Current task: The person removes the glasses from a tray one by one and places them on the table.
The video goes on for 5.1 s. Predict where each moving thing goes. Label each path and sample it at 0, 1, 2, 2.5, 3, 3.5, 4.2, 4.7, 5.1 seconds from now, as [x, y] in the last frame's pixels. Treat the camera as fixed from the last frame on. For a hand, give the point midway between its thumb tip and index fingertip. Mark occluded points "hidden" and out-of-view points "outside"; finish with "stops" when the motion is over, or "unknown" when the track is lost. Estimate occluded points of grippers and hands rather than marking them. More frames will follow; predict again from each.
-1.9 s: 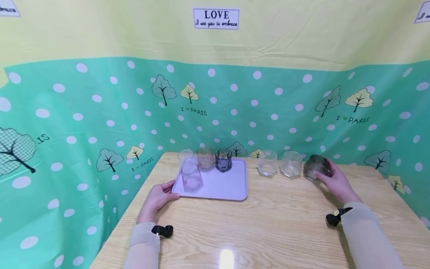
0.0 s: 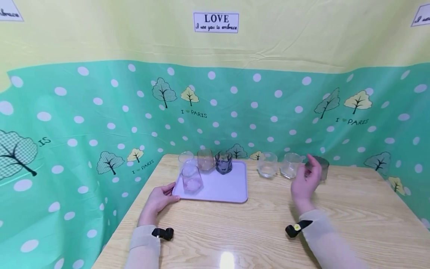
dark patterned glass: [224, 162] [224, 162] [223, 161] [223, 161] [224, 162] [225, 165] [230, 166] [237, 170] [248, 173]
right hand: [305, 160] [229, 162] [224, 159] [224, 159] [225, 160] [225, 164] [231, 165] [239, 169] [250, 172]

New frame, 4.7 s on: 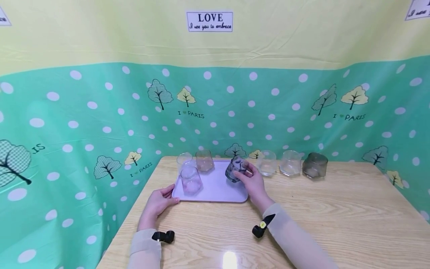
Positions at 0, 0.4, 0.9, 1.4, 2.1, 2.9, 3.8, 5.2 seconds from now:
dark patterned glass: [236, 170] [247, 173] [262, 176] [285, 181] [315, 186] [348, 182] [341, 172] [339, 170]
right hand: [238, 168] [249, 172] [265, 176] [288, 180] [319, 185] [355, 180] [347, 169] [346, 168]

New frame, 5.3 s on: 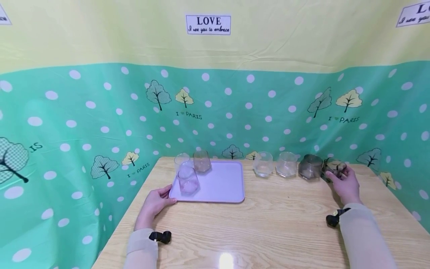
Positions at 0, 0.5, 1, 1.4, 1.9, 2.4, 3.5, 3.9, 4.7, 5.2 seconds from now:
right hand: [340, 169] [342, 171] [342, 170] [342, 169] [332, 167] [296, 167] [229, 174] [216, 175] [199, 176] [190, 178]

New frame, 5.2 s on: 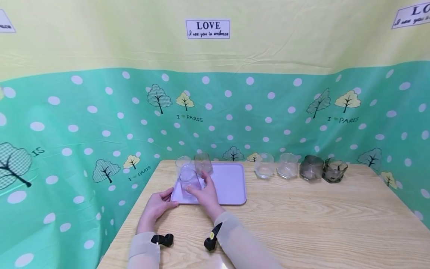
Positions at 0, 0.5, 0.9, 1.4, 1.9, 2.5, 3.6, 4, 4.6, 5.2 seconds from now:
pink tinted glass: [190, 184] [190, 183] [190, 183] [190, 182] [191, 181] [194, 181] [220, 183] [240, 186] [261, 189] [271, 185]
right hand: [191, 180] [186, 182] [187, 182] [188, 183] [188, 184] [192, 182] [219, 183] [239, 185] [260, 187] [269, 184]

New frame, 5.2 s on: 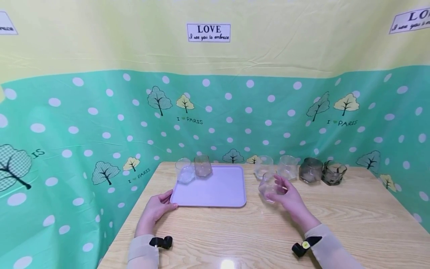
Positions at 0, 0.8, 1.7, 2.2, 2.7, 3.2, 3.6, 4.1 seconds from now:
right hand: [269, 186] [269, 186] [267, 185] [268, 185] [268, 186] [270, 183] [275, 173] [243, 175]

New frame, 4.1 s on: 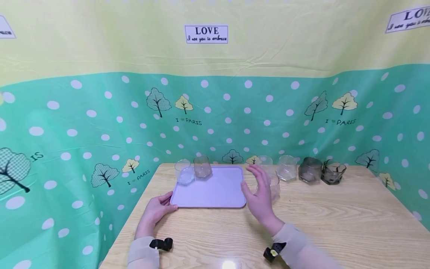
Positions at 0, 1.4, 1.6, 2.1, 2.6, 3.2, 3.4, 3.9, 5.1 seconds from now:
amber tinted glass: [203, 167] [203, 167] [202, 167] [202, 168] [203, 169] [209, 174] [211, 177] [219, 181] [261, 184]
right hand: [242, 175] [205, 168] [203, 166] [202, 165] [202, 167] [209, 172] [210, 176] [220, 179] [263, 183]

